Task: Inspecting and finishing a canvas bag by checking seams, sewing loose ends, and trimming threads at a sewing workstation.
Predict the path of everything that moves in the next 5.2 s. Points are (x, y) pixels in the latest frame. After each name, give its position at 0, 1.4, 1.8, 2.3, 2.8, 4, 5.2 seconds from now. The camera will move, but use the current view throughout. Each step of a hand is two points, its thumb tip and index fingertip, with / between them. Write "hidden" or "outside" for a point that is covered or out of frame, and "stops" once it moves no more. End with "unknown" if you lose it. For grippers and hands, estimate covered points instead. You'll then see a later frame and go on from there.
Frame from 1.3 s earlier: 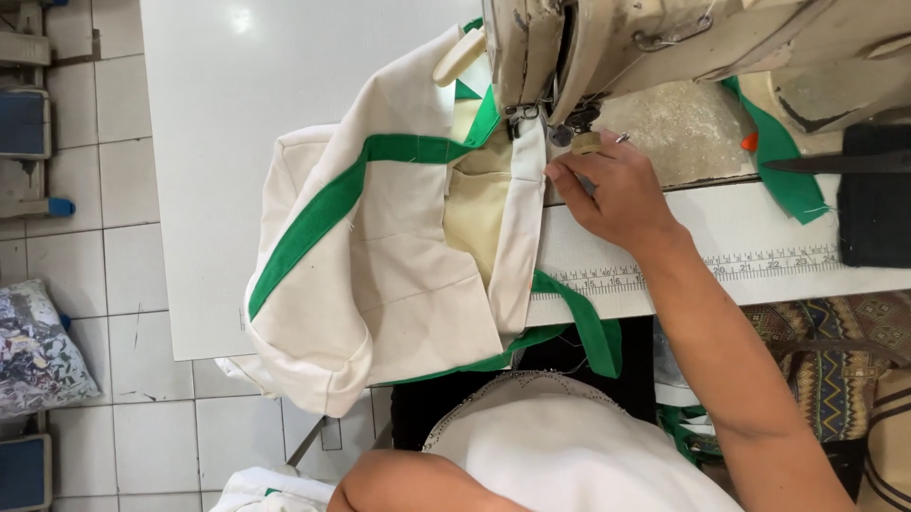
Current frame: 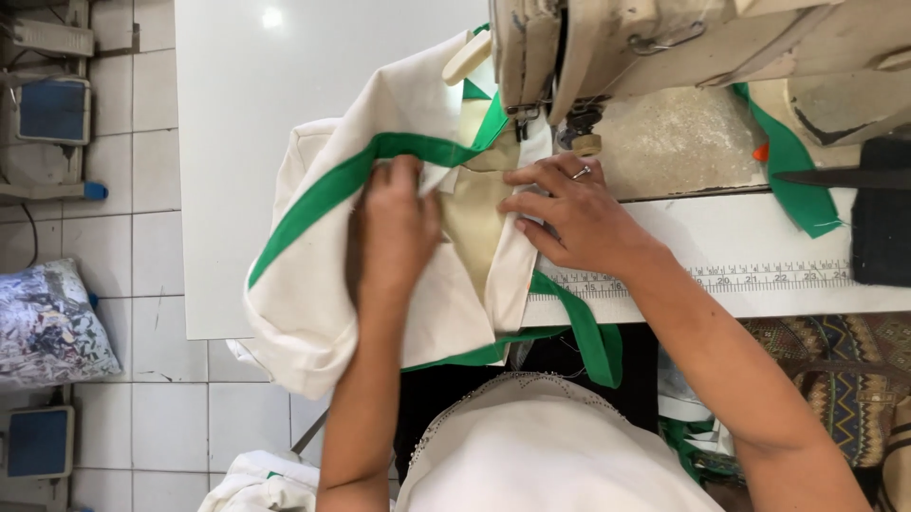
white canvas bag with green handles: (396, 228) (368, 242) (369, 240) (369, 240) (370, 239) (387, 247) (382, 231)
left hand: (429, 195)/(418, 171) (489, 288)/(485, 285) (507, 290)/(479, 278) (493, 287)/(487, 286) (503, 285)/(491, 284) (515, 286)/(503, 306) (442, 134)/(432, 60)
right hand: (520, 223)/(510, 212) (506, 210)/(527, 210) (508, 211)/(532, 210) (503, 222)/(517, 215) (503, 218)/(526, 214) (499, 207)/(526, 203) (514, 283)/(511, 268)

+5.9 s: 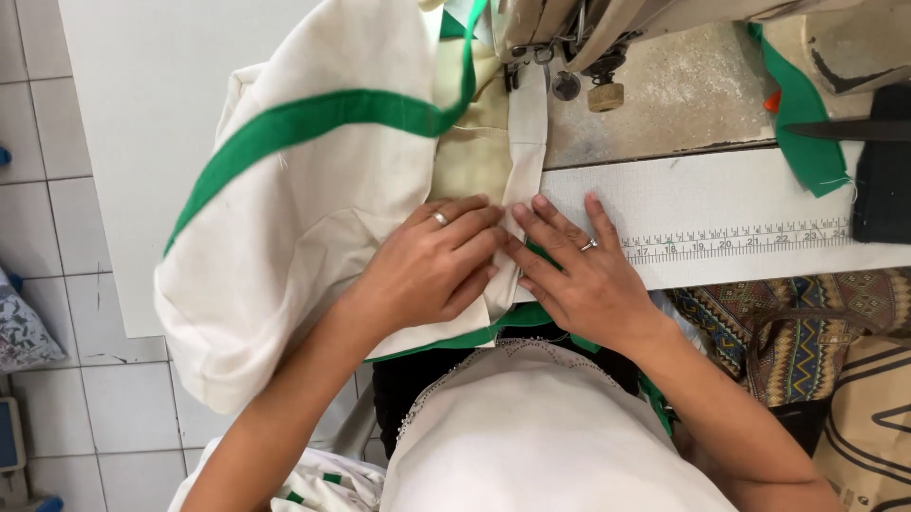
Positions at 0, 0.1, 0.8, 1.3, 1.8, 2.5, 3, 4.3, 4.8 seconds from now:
white canvas bag with green handles: (349, 199) (352, 213) (385, 239) (390, 247) (376, 252) stops
green fabric strip: (801, 114) (801, 114) (787, 91) (686, 106) (600, 279) (617, 264) (603, 289) (553, 289) (561, 270)
left hand: (492, 263)/(499, 238) (501, 276)/(498, 238) (523, 285)/(533, 260) (565, 278)/(559, 259) (558, 317)/(530, 295) (508, 347)/(501, 332) (569, 417)/(531, 363) outside unknown
right hand: (520, 274)/(500, 234) (519, 285)/(510, 252) (760, 103)/(802, 66) (762, 136)/(757, 132) (667, 303)/(653, 230) (773, 209)/(783, 146) (738, 289)/(715, 273) (658, 226)/(677, 190) (674, 206)/(695, 175)

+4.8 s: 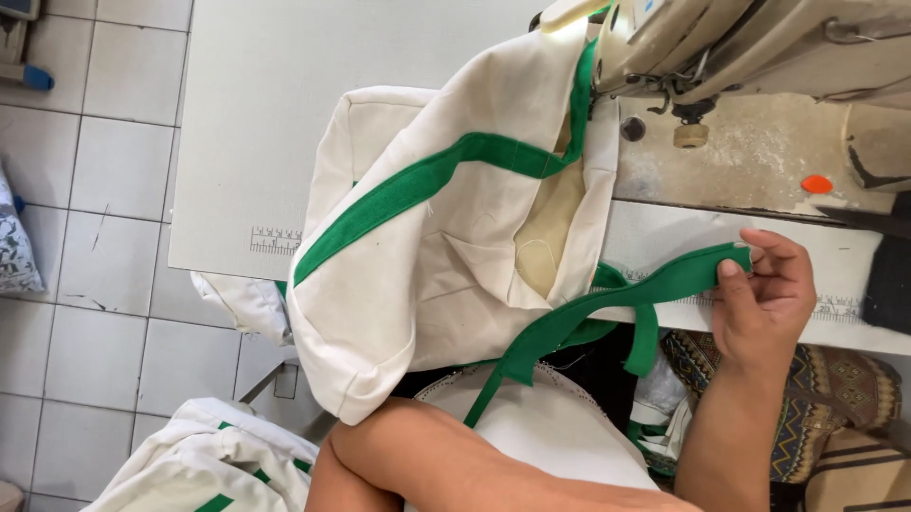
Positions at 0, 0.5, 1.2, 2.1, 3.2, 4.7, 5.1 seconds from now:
green fabric strip: (598, 302) (602, 307) (690, 329) (689, 338) (662, 332) (567, 284) (562, 304)
right hand: (726, 261)/(750, 238) (726, 270)/(749, 246) (707, 329)/(773, 299) (708, 331)/(703, 301) (695, 301)/(682, 292) (602, 255)/(590, 268) (585, 271)/(581, 279)

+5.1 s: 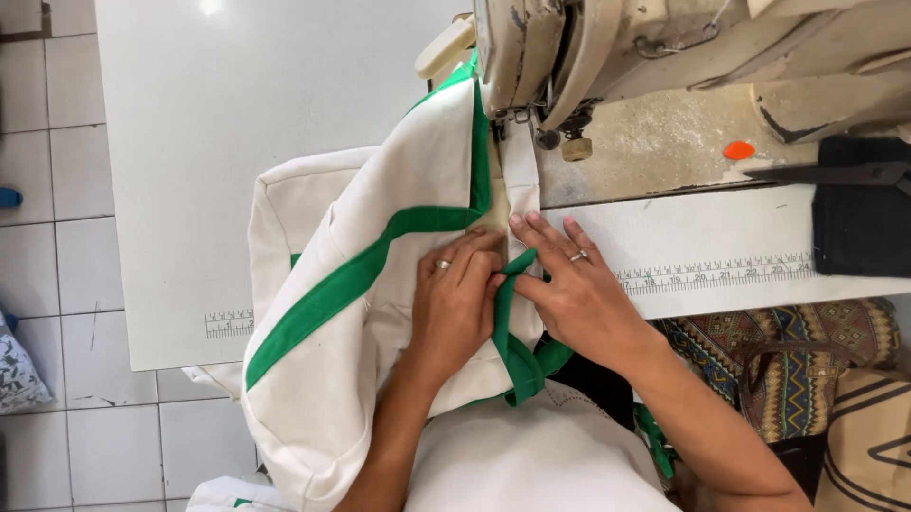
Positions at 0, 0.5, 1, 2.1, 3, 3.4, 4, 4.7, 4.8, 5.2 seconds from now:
green fabric strip: (504, 320) (506, 302) (497, 310) (496, 304) (503, 298) (508, 307) (517, 315) (523, 326) (524, 325) (512, 323)
left hand: (506, 272)/(499, 271) (513, 230)/(507, 230) (487, 263)/(476, 265) (477, 254)/(467, 252) (486, 248)/(478, 252) (490, 267)/(476, 272) (501, 257)/(491, 262) (504, 259)/(493, 264) (503, 259)/(492, 261) (503, 259)/(499, 258)
right hand: (520, 284)/(519, 291) (530, 282)/(508, 283) (525, 281)/(506, 279) (565, 343)/(551, 333) (528, 262)/(509, 265) (530, 264)/(519, 272) (540, 268)/(514, 260) stops

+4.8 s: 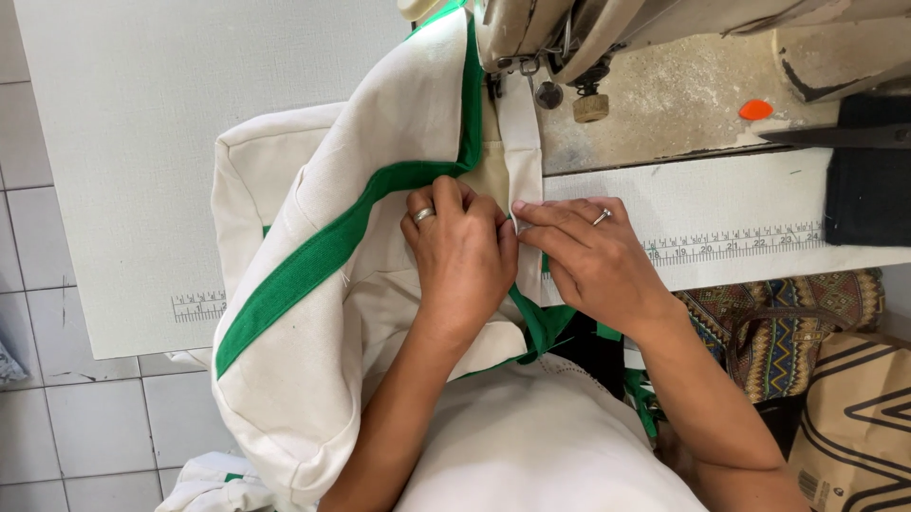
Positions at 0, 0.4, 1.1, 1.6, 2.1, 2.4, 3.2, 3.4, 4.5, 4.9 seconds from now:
white canvas bag with green handles: (367, 256) (369, 259) (367, 259) (380, 267) (378, 262) (378, 260) (370, 238) (369, 229) (376, 197) (369, 207)
green fabric strip: (527, 306) (514, 305) (509, 298) (526, 298) (523, 299) (524, 301) (513, 283) (516, 274) (533, 253) (544, 262)
left hand: (503, 234)/(491, 237) (503, 234)/(500, 233) (505, 251)/(511, 234) (508, 267)/(516, 241) (505, 266)/(516, 243) (509, 265)/(517, 245) (485, 253)/(499, 228) (483, 238)/(496, 213) (485, 196)/(494, 172) (486, 198)/(494, 175)
right hand: (544, 238)/(517, 238) (544, 240)/(517, 237) (534, 255)/(512, 246) (551, 239)/(521, 229) (546, 240)/(512, 231) (544, 242)/(511, 230) (539, 213)/(509, 208) (541, 194)/(510, 195) (558, 160)/(518, 147) (547, 168)/(512, 154)

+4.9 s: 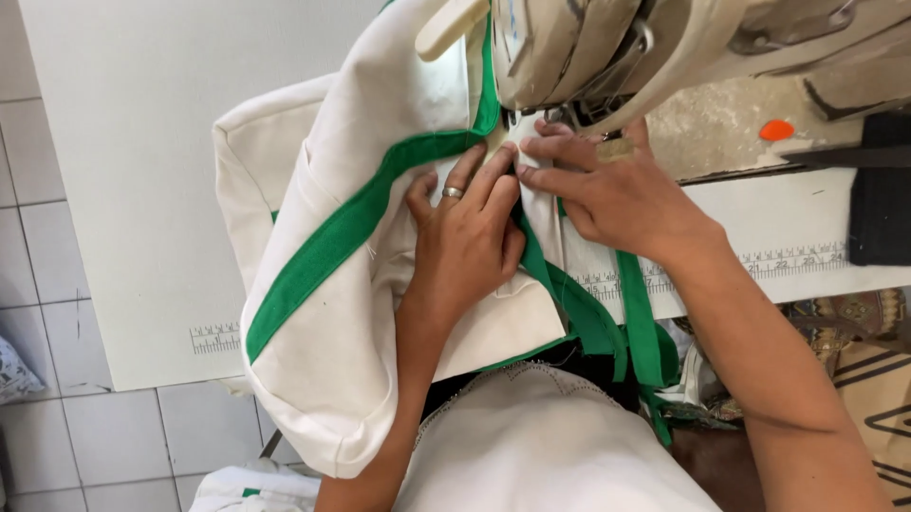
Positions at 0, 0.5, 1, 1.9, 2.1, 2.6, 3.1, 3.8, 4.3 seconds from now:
white canvas bag with green handles: (384, 235) (384, 228) (384, 214) (363, 197) (354, 210) (389, 249) (366, 233) (369, 240) (368, 249)
green fabric strip: (562, 287) (560, 285) (561, 264) (544, 225) (536, 230) (534, 264) (534, 264) (545, 263) (611, 216)
left hand: (502, 224)/(511, 201) (500, 221)/(514, 189) (499, 207)/(512, 167) (493, 160)/(468, 136) (473, 203)/(427, 200) (544, 416)/(516, 398) (476, 222)/(462, 215) (492, 239)/(493, 243) (485, 230)/(489, 236)
right hand: (563, 190)/(527, 176) (564, 188)/(526, 173) (582, 163)/(529, 144) (589, 265)/(565, 243) (583, 275)/(567, 262) (587, 300)/(543, 298) (576, 308)/(578, 321) (574, 343)/(553, 318) (869, 207)/(860, 167)

